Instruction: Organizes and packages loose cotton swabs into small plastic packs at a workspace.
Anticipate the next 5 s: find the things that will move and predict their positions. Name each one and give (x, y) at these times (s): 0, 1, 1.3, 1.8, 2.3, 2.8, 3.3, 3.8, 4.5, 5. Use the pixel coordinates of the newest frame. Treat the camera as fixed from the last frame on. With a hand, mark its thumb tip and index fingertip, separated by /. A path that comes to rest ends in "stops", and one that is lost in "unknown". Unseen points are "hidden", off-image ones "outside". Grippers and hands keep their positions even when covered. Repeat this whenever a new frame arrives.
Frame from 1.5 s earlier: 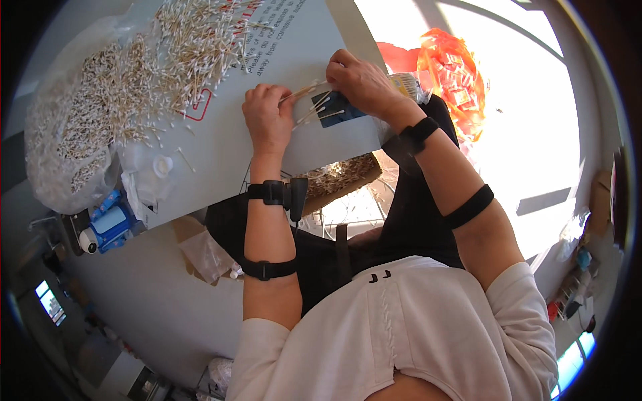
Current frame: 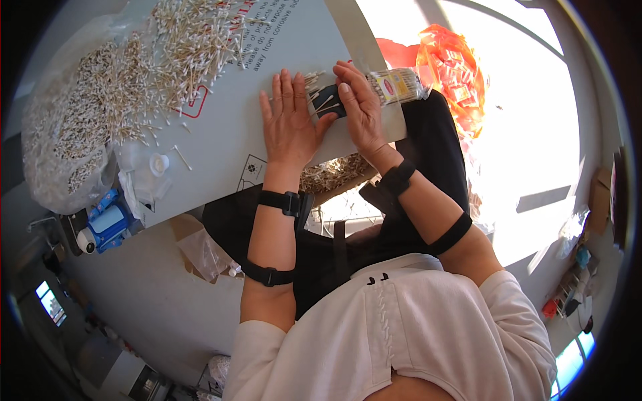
small bunch of cotton swabs: (319, 96) (310, 101) (312, 102) (313, 105) (320, 103) (317, 104) (326, 100) (322, 104) (323, 110) (322, 111)
left hand: (330, 114)/(299, 75) (293, 104)/(288, 85) (294, 96)/(292, 92) (296, 95)/(286, 79) (296, 92)/(284, 78) (295, 88)/(293, 86) (328, 108)/(312, 79) (308, 101)/(306, 94) (312, 97)/(310, 94) (308, 85)/(304, 81)
right hand: (343, 85)/(336, 68) (336, 133)/(337, 129) (322, 127)/(326, 124) (338, 71)/(332, 55) (341, 77)/(332, 62) (341, 77)/(331, 66) (348, 79)/(341, 70) (337, 109)/(342, 109) (337, 125)/(342, 124) (340, 121)/(344, 120)

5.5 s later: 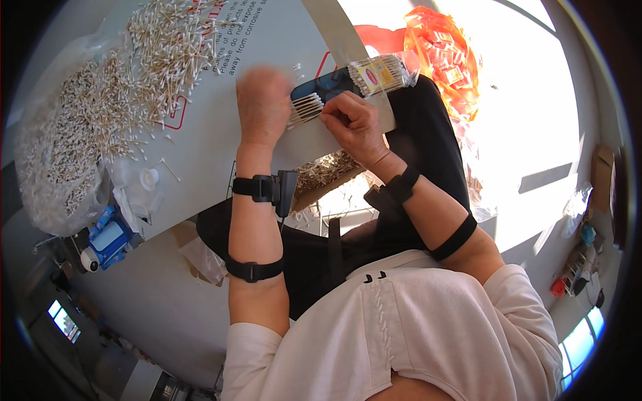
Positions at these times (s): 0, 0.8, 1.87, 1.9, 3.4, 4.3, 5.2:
left hand: (290, 87)/(286, 85) (304, 142)/(299, 139) (296, 100)/(291, 97) (294, 97)/(289, 95) (297, 109)/(288, 105) (280, 98)/(278, 94) (265, 85)/(255, 68)
right hand: (323, 115)/(329, 114) (337, 96)/(339, 97) (325, 108)/(328, 110) (325, 108)/(328, 110) (336, 99)/(335, 91) (329, 105)/(332, 104) (316, 72)/(308, 58)

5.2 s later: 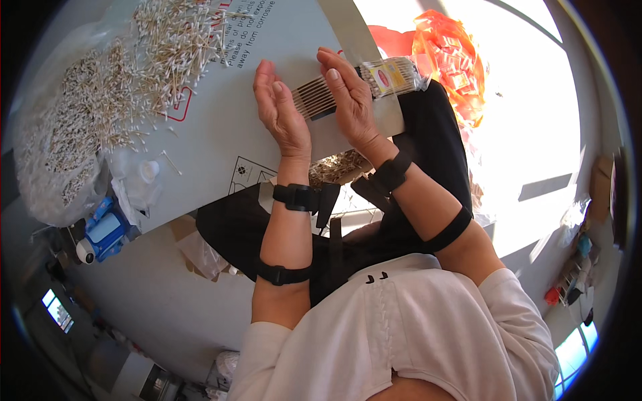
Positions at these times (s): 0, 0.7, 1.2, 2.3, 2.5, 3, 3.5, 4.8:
small bunch of cotton swabs: (313, 98) (316, 99) (315, 98) (315, 100) (317, 98) (326, 97) stops
left hand: (277, 80)/(266, 62) (261, 72)/(254, 74) (261, 47)/(256, 48) (274, 77)/(272, 60) (313, 104)/(286, 71) (338, 120)/(311, 78) stops
right hand: (329, 70)/(321, 55) (343, 82)/(341, 72) (343, 82)/(340, 72) (339, 67)/(331, 50) (362, 64)/(351, 49) (356, 104)/(354, 92) (341, 118)/(346, 113) (344, 109)/(344, 100)

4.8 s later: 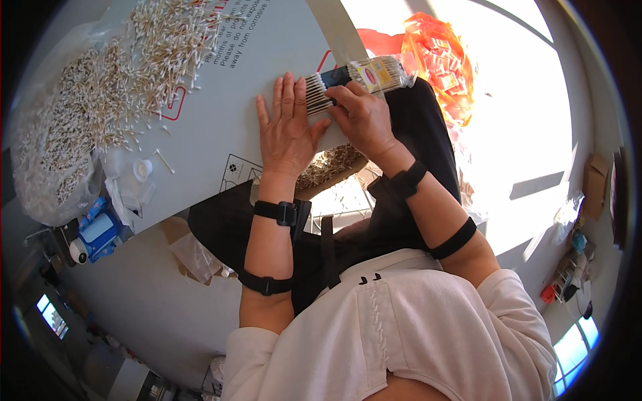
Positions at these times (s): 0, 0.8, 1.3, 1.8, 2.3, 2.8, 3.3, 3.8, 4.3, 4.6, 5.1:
clear plastic swab pack with yellow label: (378, 74) (378, 74) (378, 74) (378, 74) (378, 74) (378, 74) (372, 74) (367, 78) (370, 76) (362, 79) (368, 75)
small bunch of cotton swabs: (313, 94) (313, 95) (313, 96) (314, 95) (315, 96) (314, 95) (315, 94) (342, 85) (344, 83) (342, 84) hidden
right hand: (331, 108)/(331, 99) (330, 108)/(331, 103) (331, 101)/(330, 95) (330, 98)/(328, 91) (326, 91)/(326, 83) (331, 107)/(314, 74) (364, 78)/(360, 45) (361, 86)/(357, 54) (409, 56)/(413, 46) (381, 58)/(379, 47) (371, 61)/(375, 49)

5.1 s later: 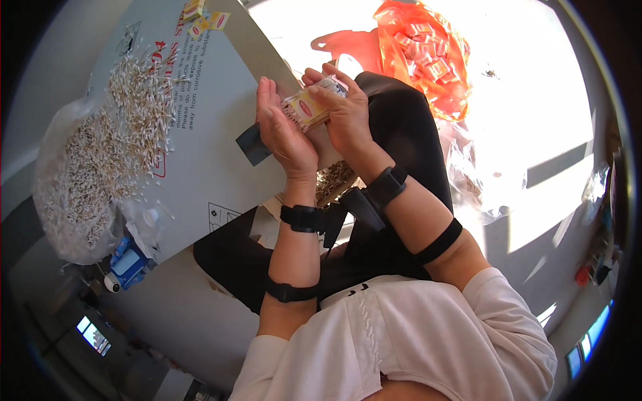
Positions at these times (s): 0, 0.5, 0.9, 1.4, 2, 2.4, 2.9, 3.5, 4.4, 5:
clear plastic swab pack with yellow label: (313, 103) (312, 102) (335, 89) (331, 93) (333, 93) (332, 92) (334, 91) (381, 72) (291, 168) (282, 154)
left hand: (259, 112)/(256, 84) (265, 116)/(255, 92) (278, 103)/(279, 75) (270, 138)/(279, 109) (253, 116)/(269, 99) (260, 128)/(275, 113) (258, 121)/(277, 106) (273, 124)/(282, 114) (279, 193)/(281, 188) (271, 161)/(265, 159)
right hand: (313, 86)/(324, 67) (316, 94)/(327, 73) (311, 96)/(316, 79) (328, 79)/(329, 68) (320, 87)/(322, 72) (327, 82)/(326, 71) (320, 86)/(322, 73) (375, 59)/(371, 52) (281, 147)/(274, 150) (285, 160)/(273, 147)

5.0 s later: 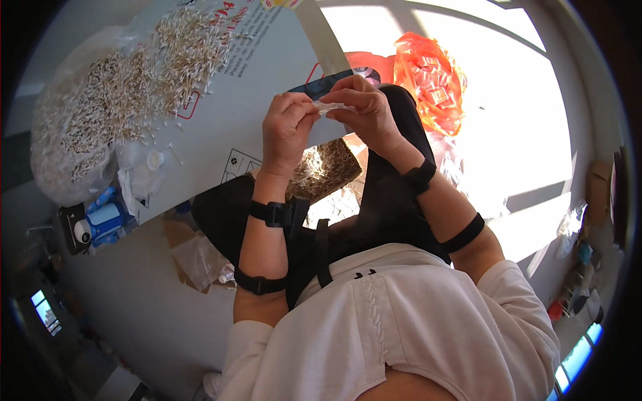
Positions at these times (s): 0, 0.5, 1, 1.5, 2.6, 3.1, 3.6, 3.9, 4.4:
clear plastic swab pack with yellow label: (329, 108) (318, 104) (324, 100) (321, 101) (312, 106) (308, 106) (310, 117) stops
left hand: (315, 114)/(314, 109) (319, 103)/(309, 102) (315, 106)/(312, 99) (312, 107)/(314, 99) (302, 114)/(305, 100) (298, 113)/(300, 103) (294, 110)/(286, 111) (291, 109)/(286, 105) (295, 110)/(295, 105)
right hand: (331, 114)/(326, 98) (321, 100)/(324, 97) (332, 98)/(328, 90) (335, 103)/(327, 95) (327, 106)/(332, 99) (322, 106)/(327, 101) (315, 106)/(322, 99) (316, 105)/(321, 96) (311, 107)/(314, 102)

